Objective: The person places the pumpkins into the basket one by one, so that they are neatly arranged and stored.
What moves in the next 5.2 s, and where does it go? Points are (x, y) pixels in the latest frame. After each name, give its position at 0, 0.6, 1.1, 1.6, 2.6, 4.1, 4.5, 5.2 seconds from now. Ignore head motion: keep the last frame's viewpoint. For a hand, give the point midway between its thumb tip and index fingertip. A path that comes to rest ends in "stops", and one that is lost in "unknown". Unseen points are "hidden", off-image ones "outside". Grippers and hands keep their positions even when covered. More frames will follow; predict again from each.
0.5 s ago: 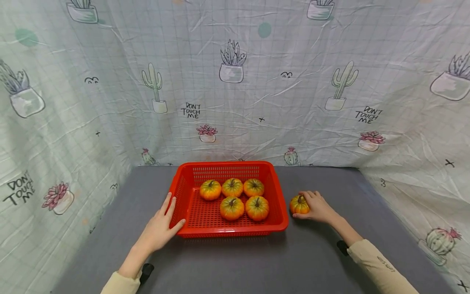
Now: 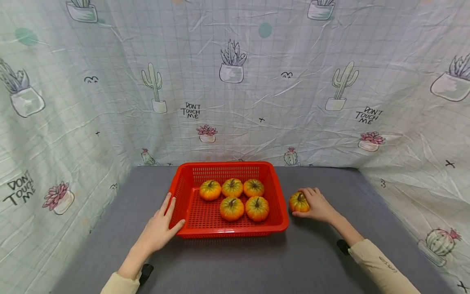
small orange pumpkin: (299, 203) (296, 193) (282, 186) (261, 185) (219, 182) (206, 207) stops
right hand: (294, 203) (290, 194) (277, 186) (255, 185) (214, 183) (201, 207) (202, 207) (203, 211)

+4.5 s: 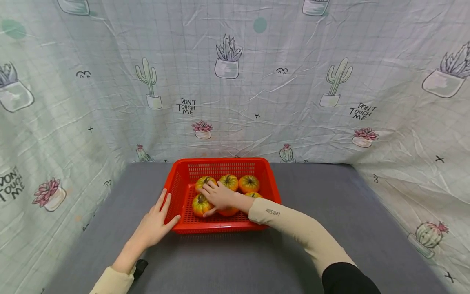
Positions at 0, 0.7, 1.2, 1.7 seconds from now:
right hand: (197, 204) (199, 207) (200, 207) (207, 199)

